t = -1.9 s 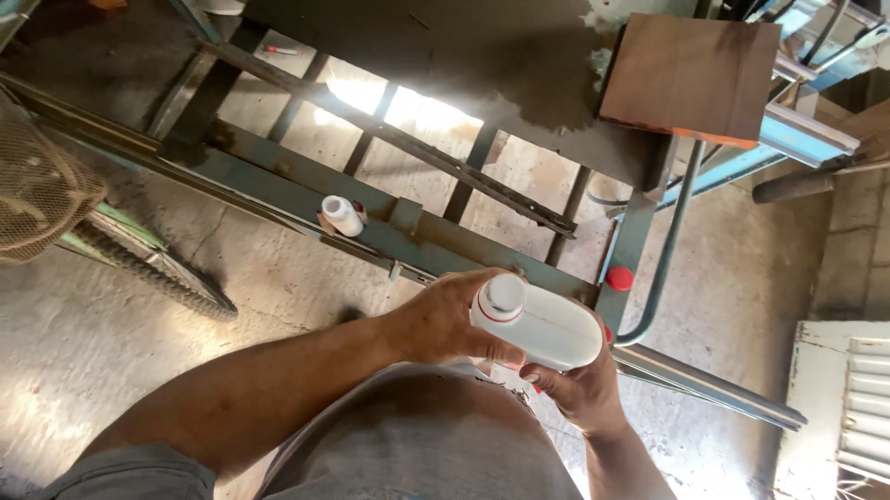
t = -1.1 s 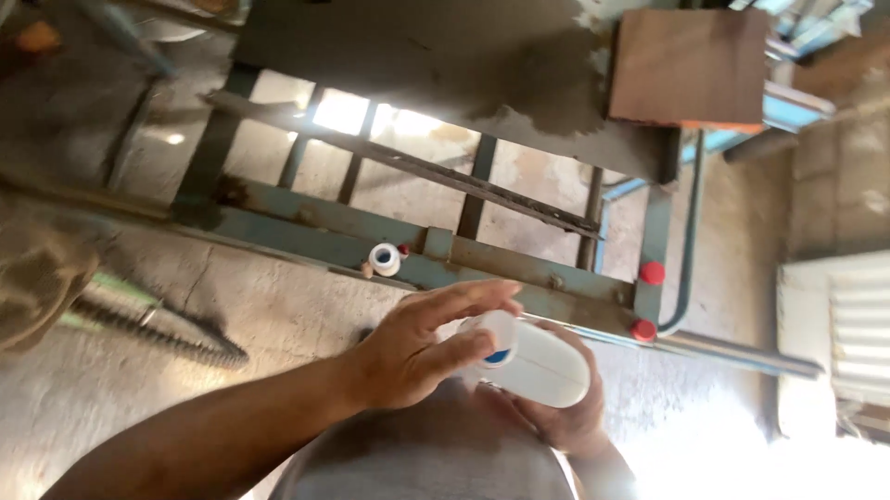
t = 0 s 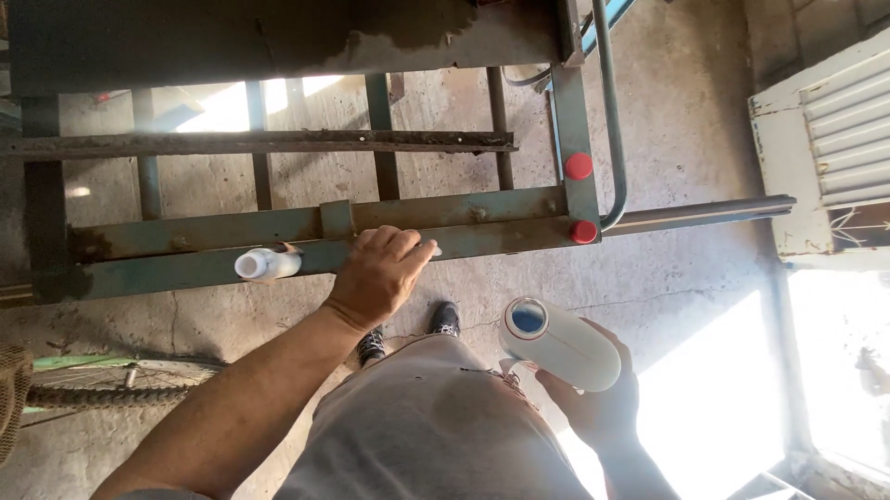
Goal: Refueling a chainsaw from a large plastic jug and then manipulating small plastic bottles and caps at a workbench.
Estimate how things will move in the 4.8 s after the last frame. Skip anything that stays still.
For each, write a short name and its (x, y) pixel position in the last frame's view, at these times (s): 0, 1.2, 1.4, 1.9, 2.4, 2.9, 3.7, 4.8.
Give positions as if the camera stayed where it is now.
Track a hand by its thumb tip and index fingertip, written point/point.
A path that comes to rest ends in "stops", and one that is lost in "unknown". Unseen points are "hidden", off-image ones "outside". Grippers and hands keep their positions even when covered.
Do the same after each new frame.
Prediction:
large white plastic jug: (563, 347) (479, 325) (436, 319) (394, 317) (381, 326) (383, 332) (359, 334) (346, 329)
small white plastic bottle: (267, 264) (267, 264) (267, 264) (264, 267) (270, 302) (283, 311) stops
left hand: (417, 256)/(431, 243) (313, 329)/(300, 311) (245, 331)/(210, 294) (258, 291)/(231, 250) (246, 324)/(214, 283) (256, 335)/(226, 292) (260, 339)/(229, 294) (263, 336)/(234, 291)
right hand: (540, 373)/(559, 330) (454, 358)/(491, 313) (413, 356)/(469, 300) (377, 358)/(431, 297) (378, 366)/(405, 304) (398, 359)/(399, 312) (382, 345)/(372, 311) (372, 341)/(360, 310)

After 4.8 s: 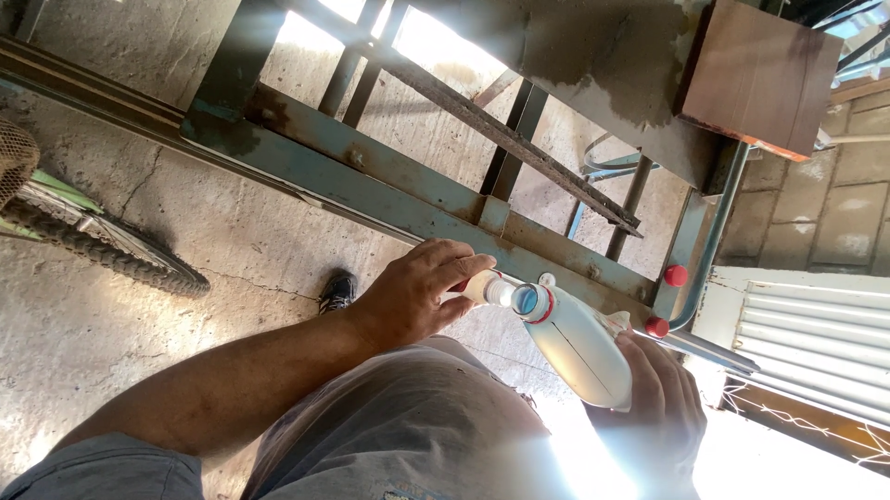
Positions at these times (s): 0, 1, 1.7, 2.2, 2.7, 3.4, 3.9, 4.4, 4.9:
large white plastic jug: (576, 344) (577, 337) (574, 338) (574, 342) (573, 348) (571, 347) (573, 348) (582, 351) (622, 317)
small white plastic bottle: (488, 287) (490, 283) (486, 284) (485, 287) (484, 291) (482, 290) (483, 291) (481, 287) (407, 212)
left hand: (470, 307)/(489, 261) (469, 301)/(489, 254) (467, 302)/(487, 257) (467, 305)/(486, 261) (466, 309)/(485, 266) (463, 308)/(482, 265) (466, 308)/(484, 265) (483, 313)/(498, 263) (426, 242)/(429, 204)
right hand: (591, 364)/(626, 343) (594, 360)/(626, 335) (592, 362)/(623, 337) (588, 367)/(622, 340) (589, 373)/(620, 345) (583, 375)/(619, 345) (583, 369)/(619, 345) (565, 376)/(621, 339) (615, 353)/(673, 315)

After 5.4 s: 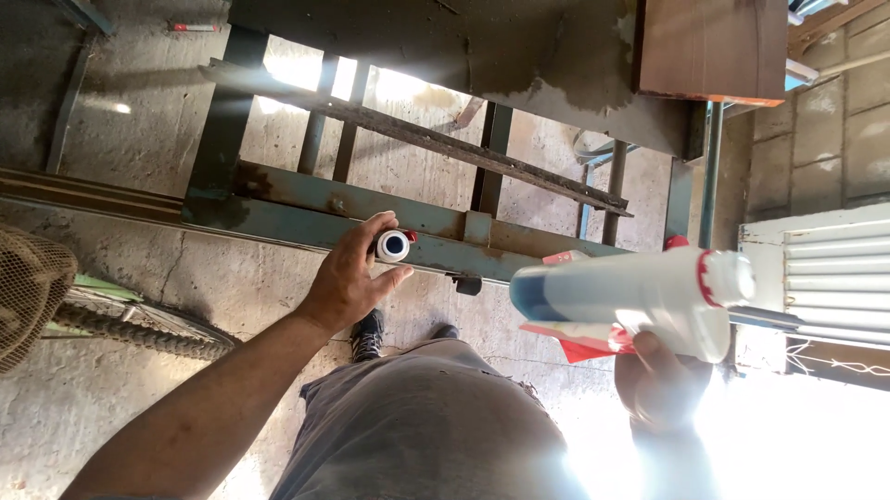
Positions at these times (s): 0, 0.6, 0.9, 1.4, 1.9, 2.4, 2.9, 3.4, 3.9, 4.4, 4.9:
large white plastic jug: (626, 299) (681, 317) (671, 314) (663, 315) (653, 314) (571, 333) (569, 360) (633, 355) (639, 330) (612, 333) (593, 335)
red screw cap: (676, 243) (676, 243) (676, 243) (676, 243) (676, 243) (676, 243) (676, 243) (676, 243) (676, 243) (679, 249) (685, 290)
left hand: (409, 277)/(392, 220) (395, 289)/(363, 216) (394, 300)/(353, 224) (392, 312)/(358, 234) (398, 332)/(366, 254) (416, 365)/(399, 288) (508, 401)/(512, 309) (601, 373)/(609, 313) (633, 363)/(624, 299) (618, 372)/(582, 311) (604, 371)/(581, 320)
right hand: (639, 336)/(677, 288) (695, 349)/(724, 289) (678, 345)/(690, 330) (662, 364)/(681, 299) (677, 389)/(669, 304) (597, 391)/(558, 268) (564, 378)/(567, 325) (655, 384)/(670, 320) (717, 287)/(723, 260) (707, 261)/(702, 241) (733, 287)/(711, 270)

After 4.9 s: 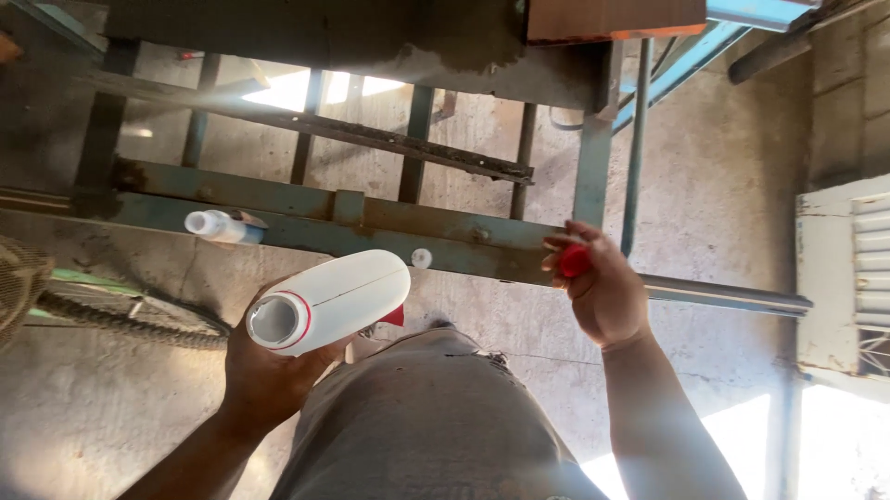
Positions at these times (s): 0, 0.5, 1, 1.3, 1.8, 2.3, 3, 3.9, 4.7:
large white plastic jug: (334, 301) (303, 304) (282, 311) (261, 309) (259, 315) (269, 313) (264, 318) (284, 311) (273, 322)
white round bottle seal plug: (421, 258) (421, 258) (421, 258) (421, 258) (422, 255) (449, 251) (472, 256) (412, 293) hidden
red screw cap: (572, 260) (479, 272) (470, 264) hidden hidden hidden (473, 256) (415, 295) (345, 325)
left hand: (349, 342)/(315, 285) (309, 341)/(275, 279) (278, 350)/(252, 273) (257, 349)/(233, 272) (253, 352)/(232, 282) (265, 358)/(242, 281) (262, 368)/(239, 284) (272, 342)/(262, 281) (269, 354)/(271, 288)
right hand: (583, 248)/(562, 231) (469, 266)/(461, 260) (465, 249)/(455, 238) (407, 261)/(412, 248) (401, 260)/(397, 257) (429, 253)/(427, 254) (448, 269)/(450, 259) (364, 320)/(376, 273) (272, 357)/(258, 305)

